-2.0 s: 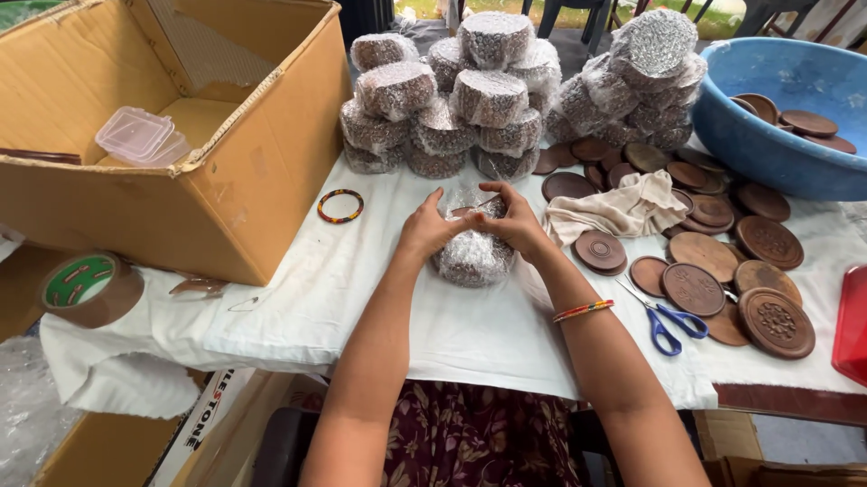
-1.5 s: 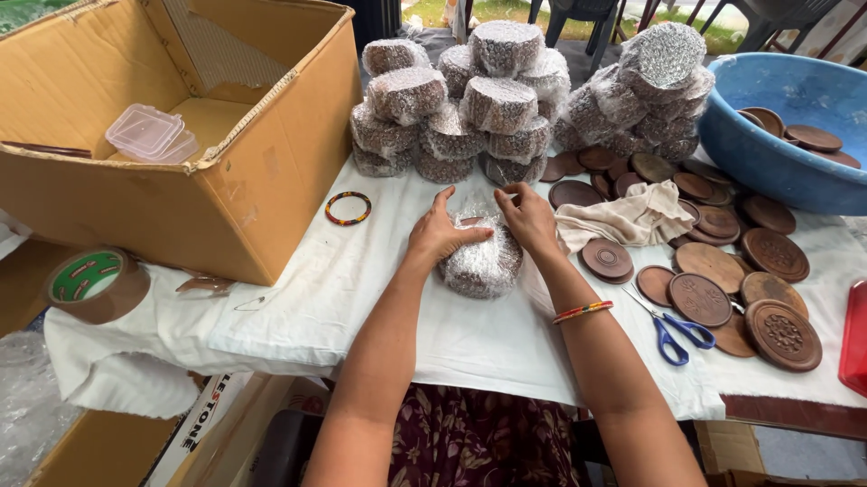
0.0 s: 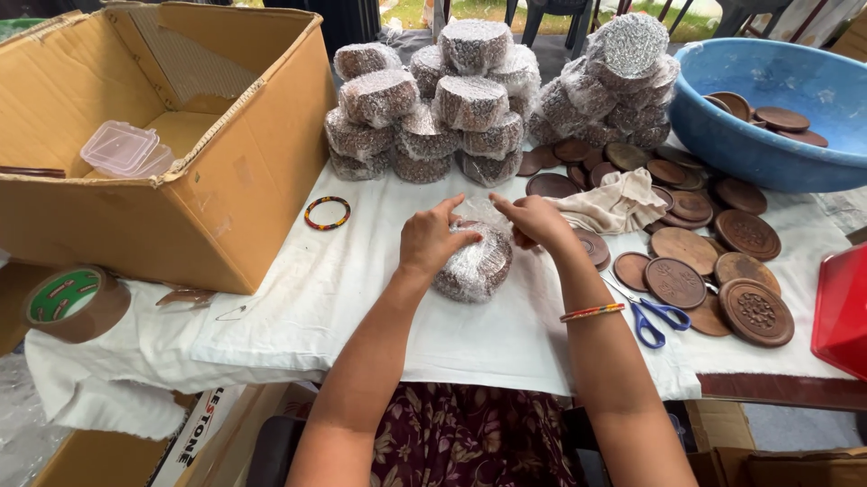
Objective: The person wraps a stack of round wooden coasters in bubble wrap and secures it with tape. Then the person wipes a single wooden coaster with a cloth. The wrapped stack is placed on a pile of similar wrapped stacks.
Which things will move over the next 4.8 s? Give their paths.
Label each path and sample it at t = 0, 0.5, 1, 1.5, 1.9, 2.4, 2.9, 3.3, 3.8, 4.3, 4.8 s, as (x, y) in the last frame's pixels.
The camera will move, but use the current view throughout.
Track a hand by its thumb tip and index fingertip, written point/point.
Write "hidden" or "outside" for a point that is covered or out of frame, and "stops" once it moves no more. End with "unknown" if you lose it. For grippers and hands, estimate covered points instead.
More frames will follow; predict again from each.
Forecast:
left hand: (481, 241)/(460, 194) (479, 239)/(463, 196) (474, 231)/(454, 190) (466, 228)/(456, 199) (474, 231)/(454, 204) (465, 221)/(458, 212) (473, 256)/(461, 191) (483, 277)/(456, 179) (480, 260)/(453, 172) (479, 249)/(454, 172) (459, 228)/(436, 213)
right hand: (492, 202)/(510, 226) (469, 215)/(474, 217) (476, 183)/(479, 185) (466, 198)/(463, 188) (463, 210)/(463, 203) (477, 231)/(468, 222) (471, 231)/(470, 225) (469, 225)/(472, 226) (477, 227)/(472, 224) (477, 237)/(473, 229) (466, 236)/(473, 230)

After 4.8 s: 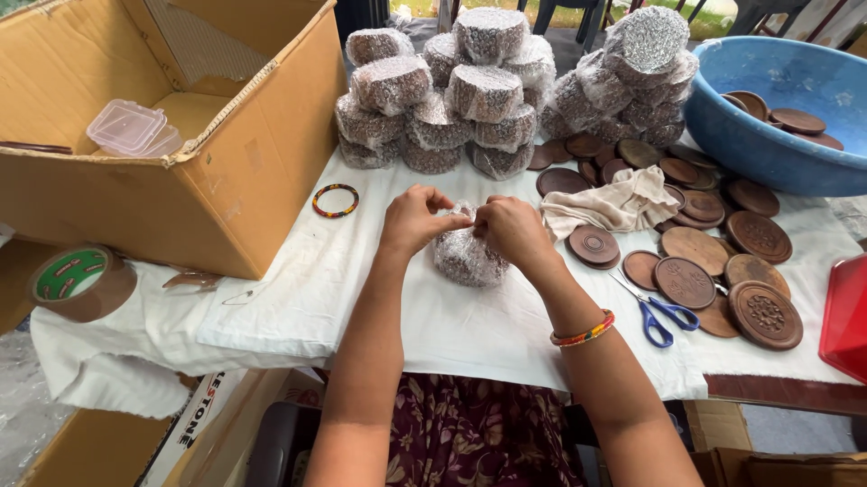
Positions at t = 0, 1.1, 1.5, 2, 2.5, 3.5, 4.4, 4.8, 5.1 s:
left hand: (469, 225)/(446, 208) (467, 207)/(451, 209) (476, 239)/(464, 229) (468, 221)/(465, 210) (457, 217)/(460, 222) (461, 209)/(459, 183) (471, 203)/(459, 205) (482, 249)/(468, 231) (483, 245)/(468, 227)
right hand: (475, 233)/(482, 227) (476, 232)/(480, 228) (481, 231)/(482, 229) (475, 233)/(482, 230) (474, 231)/(482, 229) (478, 230)/(482, 228) (479, 229)/(481, 229) (489, 211)/(487, 209) (487, 200)/(492, 197)

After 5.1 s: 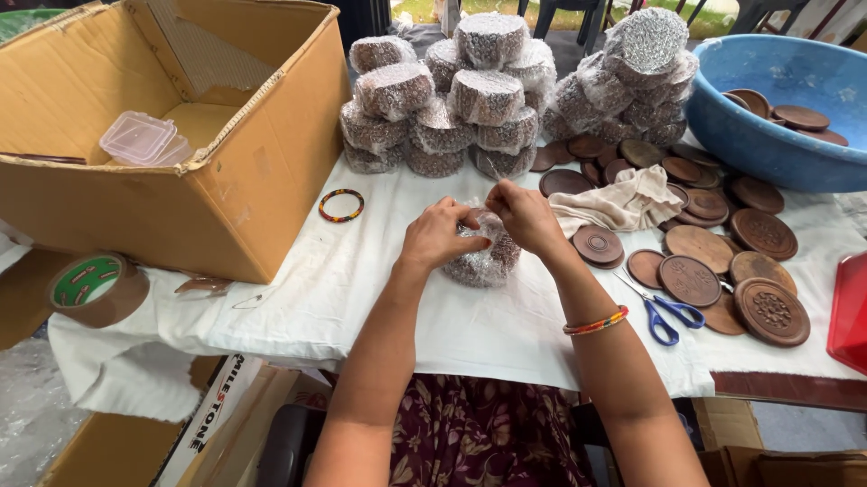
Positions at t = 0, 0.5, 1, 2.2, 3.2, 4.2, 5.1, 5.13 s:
left hand: (486, 248)/(471, 230) (486, 244)/(472, 223) (482, 237)/(479, 227) (487, 227)/(486, 225) (486, 223)/(484, 222) (472, 267)/(478, 234) stops
right hand: (490, 203)/(495, 200) (486, 233)/(484, 230) (515, 276)/(506, 259) outside outside (547, 232)/(543, 237) (477, 226)/(489, 237) (477, 227)/(489, 237)

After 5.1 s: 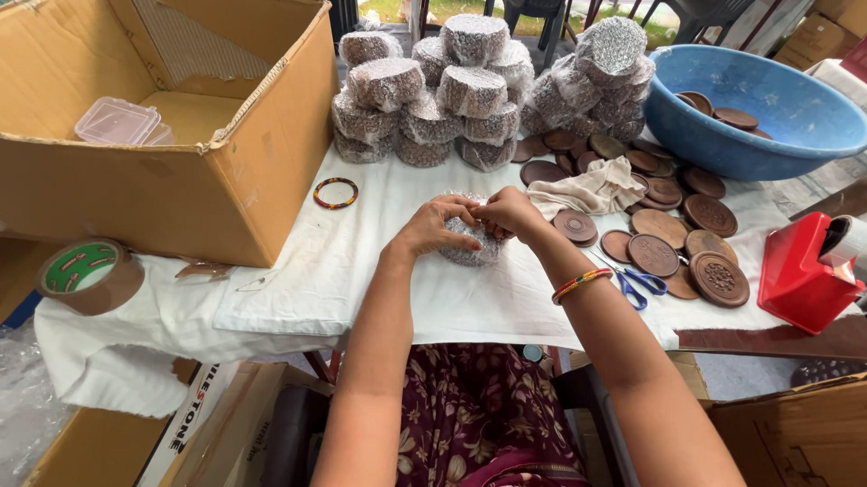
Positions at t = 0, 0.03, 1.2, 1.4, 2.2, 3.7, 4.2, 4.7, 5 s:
bubble-wrapped stack of coasters: (470, 234) (470, 234) (473, 230) (472, 229) (476, 228) (415, 175) (447, 186) (458, 184) (464, 186)
left hand: (476, 252)/(473, 230) (476, 252)/(473, 230) (478, 250)/(477, 208) (477, 252)/(476, 209) (480, 244)/(476, 208) (371, 165)/(387, 160) (428, 175)/(425, 168) (433, 170)/(439, 162) (443, 173)/(437, 168)
right hand: (474, 212)/(485, 222) (474, 212)/(485, 222) (477, 223)/(505, 225) (481, 225)/(506, 208) (494, 225)/(510, 213) (506, 204)/(496, 207) (471, 169)/(458, 167) (471, 176)/(470, 165) (510, 155)/(477, 164)

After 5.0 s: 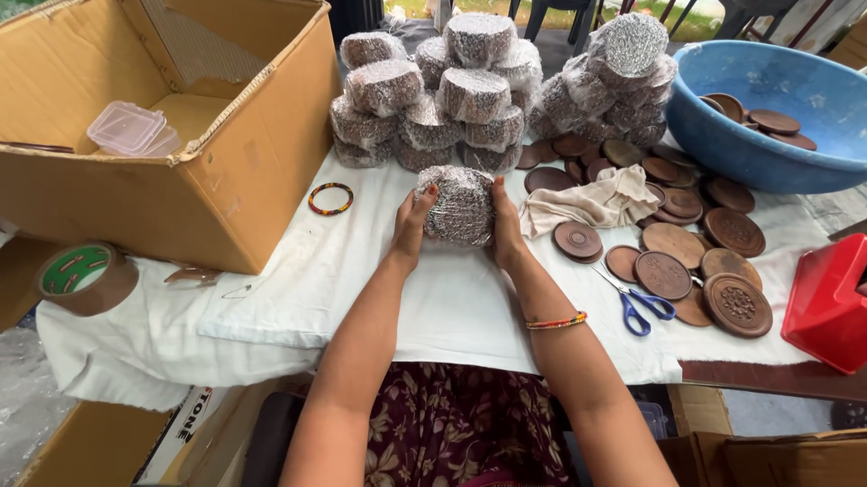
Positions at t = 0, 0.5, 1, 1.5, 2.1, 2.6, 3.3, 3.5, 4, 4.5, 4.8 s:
bubble-wrapped stack of coasters: (455, 206) (453, 209) (467, 209) (461, 218) (456, 218) (481, 184) (562, 19) (561, 32) (559, 39) (552, 45) (478, 44)
left hand: (431, 193)/(430, 185) (435, 183)/(432, 199) (460, 172)/(440, 175) (447, 184)/(439, 201) (443, 183)/(435, 184) (427, 165)/(441, 173) (478, 202)/(470, 209) stops
right hand: (501, 177)/(470, 183) (498, 178)/(475, 188) (507, 181)/(501, 187) (488, 181)/(489, 203) (476, 185)/(490, 179) (468, 218)/(449, 199) (554, 38)/(551, 6) (561, 47)/(547, 19) (562, 56)/(551, 27) (558, 67)/(552, 35) (502, 87)/(519, 50)

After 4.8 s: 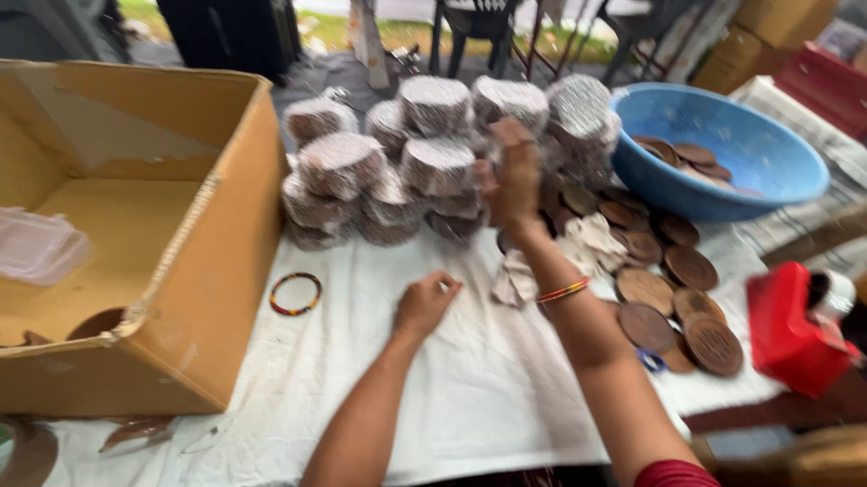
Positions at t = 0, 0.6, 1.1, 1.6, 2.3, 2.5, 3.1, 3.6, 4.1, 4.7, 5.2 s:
beige wiping cloth: (576, 253) (576, 253) (576, 253) (576, 253) (576, 253) (576, 253) (576, 253) (576, 253) (576, 253) (431, 236) (424, 237)
round wooden coaster holder: hidden hidden hidden hidden (24, 344) (24, 344) (32, 340) outside (341, 230) (392, 247) (415, 262)
large open cardboard box: (125, 250) (125, 250) (38, 283) outside outside outside outside outside (13, 329) stops
left hand: (461, 285)/(451, 288) (236, 173)/(209, 166) (130, 292)/(85, 264) (120, 279)/(98, 264) outside outside (75, 318)/(53, 320) outside (329, 195)/(330, 196) (353, 236)/(376, 228) (388, 236)/(416, 228)
right hand: (477, 163)/(494, 128) (388, 316)/(390, 311) (385, 316)/(387, 311) (120, 416)/(76, 336) (138, 391)/(127, 389) (140, 396)/(129, 394) (141, 399)/(129, 394) (136, 357)/(140, 305) (382, 237)/(390, 207) (439, 231)/(446, 218) (423, 244)/(429, 213)

